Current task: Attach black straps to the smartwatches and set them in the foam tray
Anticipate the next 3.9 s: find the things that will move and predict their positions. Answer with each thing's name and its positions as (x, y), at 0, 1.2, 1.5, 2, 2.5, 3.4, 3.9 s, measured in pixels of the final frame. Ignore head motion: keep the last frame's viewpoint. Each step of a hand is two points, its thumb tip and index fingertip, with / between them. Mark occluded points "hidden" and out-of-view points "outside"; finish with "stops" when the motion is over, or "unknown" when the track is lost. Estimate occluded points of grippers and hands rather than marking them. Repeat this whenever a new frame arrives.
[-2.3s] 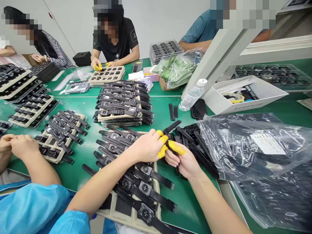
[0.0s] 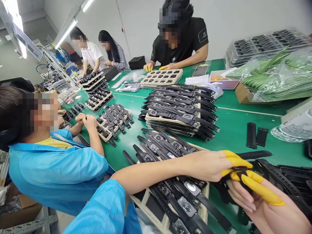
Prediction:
black smartwatch: (237, 173) (239, 173) (232, 167) (221, 139) (168, 164) (157, 205) (157, 205)
black smartwatch: hidden hidden hidden (156, 191) (156, 191) (143, 187) (138, 186)
black buckle strap: hidden hidden hidden (234, 160) (219, 185) outside outside
left hand: (224, 166)/(245, 164) (235, 177)/(236, 168) (230, 174)/(238, 171) (221, 142)/(240, 133) (156, 158)/(167, 157) (153, 190)/(154, 188) (125, 188)/(127, 189)

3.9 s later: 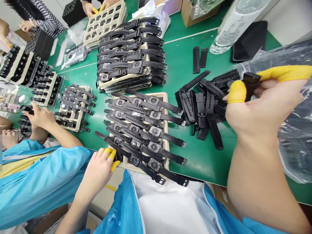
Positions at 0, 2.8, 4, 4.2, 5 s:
black smartwatch: (117, 156) (236, 29) (186, 96) (188, 97) (177, 92)
black buckle strap: (250, 84) hidden (193, 112) (195, 111) (196, 117)
left hand: (108, 164)/(110, 164) (189, 94)/(192, 85) (178, 101)/(195, 90) (183, 103)/(196, 91) (183, 93)/(180, 90)

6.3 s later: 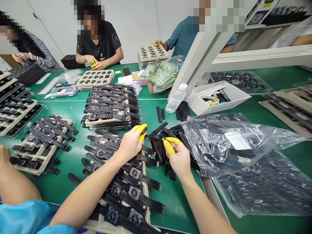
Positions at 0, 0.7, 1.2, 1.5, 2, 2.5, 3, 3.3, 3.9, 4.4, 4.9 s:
black smartwatch: (144, 132) (143, 133) (145, 133) (144, 132) (133, 126) (149, 136) (153, 143) (150, 138) (153, 143) stops
black buckle strap: (157, 140) (159, 139) (161, 139) (161, 139) (154, 138) (159, 146) (155, 157) (163, 148) (159, 156) stops
left hand: (142, 134)/(146, 125) (145, 134)/(147, 125) (147, 136)/(149, 127) (147, 136)/(148, 126) (133, 125)/(133, 118) (145, 140)/(155, 130) (145, 143)/(160, 137) (143, 141)/(156, 134) (144, 145)/(158, 137) (144, 145)/(158, 138) (152, 147)/(162, 139)
right hand: (164, 142)/(164, 140) (168, 139)/(169, 139) (175, 138)/(175, 141) (175, 138)/(175, 142) (169, 140)/(171, 145) (158, 143)/(159, 143) (155, 147)/(154, 151) (162, 141)/(160, 145) (156, 146)/(155, 151) (156, 144)/(156, 149) (160, 144)/(158, 148)

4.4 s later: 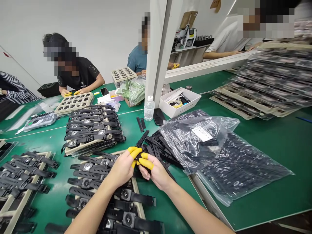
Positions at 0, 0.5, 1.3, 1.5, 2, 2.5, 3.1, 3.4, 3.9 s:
black smartwatch: (138, 157) (139, 156) (129, 149) (125, 152) (85, 198) outside outside stops
black buckle strap: (145, 168) (146, 167) (144, 158) (142, 157) (118, 195) outside outside stops
left hand: (130, 161)/(141, 150) (137, 162)/(143, 150) (122, 155)/(131, 141) (119, 156)/(125, 147) (75, 207)/(86, 199) outside outside outside outside
right hand: (139, 158)/(141, 163) (141, 156)/(142, 161) (140, 161)/(137, 159) (141, 162)/(138, 158) (128, 199)/(128, 195) (141, 171)/(139, 169) (139, 170)/(137, 168) (139, 170)/(135, 169) (139, 167)/(135, 166)

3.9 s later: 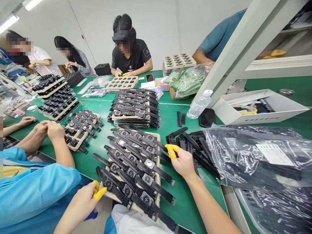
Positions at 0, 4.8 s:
beige foam tray of strapped watches: (134, 170) outside

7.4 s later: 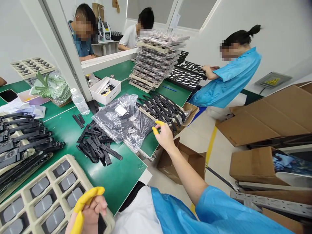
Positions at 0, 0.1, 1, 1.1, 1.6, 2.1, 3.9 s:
beige foam tray of strapped watches: (163, 111) (163, 110) (166, 108) (167, 109) (168, 109) (168, 106) (160, 116)
clear plastic bag of black straps: (138, 130) (138, 130) (138, 130) (138, 130) (143, 124) (142, 122) (140, 131)
left hand: (74, 205)/(89, 191) (73, 206)/(88, 192) (103, 199)/(109, 185) (134, 175)/(132, 163) (157, 130)/(153, 118) (149, 131)/(150, 122) (74, 169)/(66, 167)
right hand: (152, 128)/(151, 125) (157, 124)/(156, 120) (163, 120)/(161, 118) (163, 120)/(161, 117) (162, 119)/(161, 116) (164, 118)/(161, 117) (150, 122)/(149, 117)

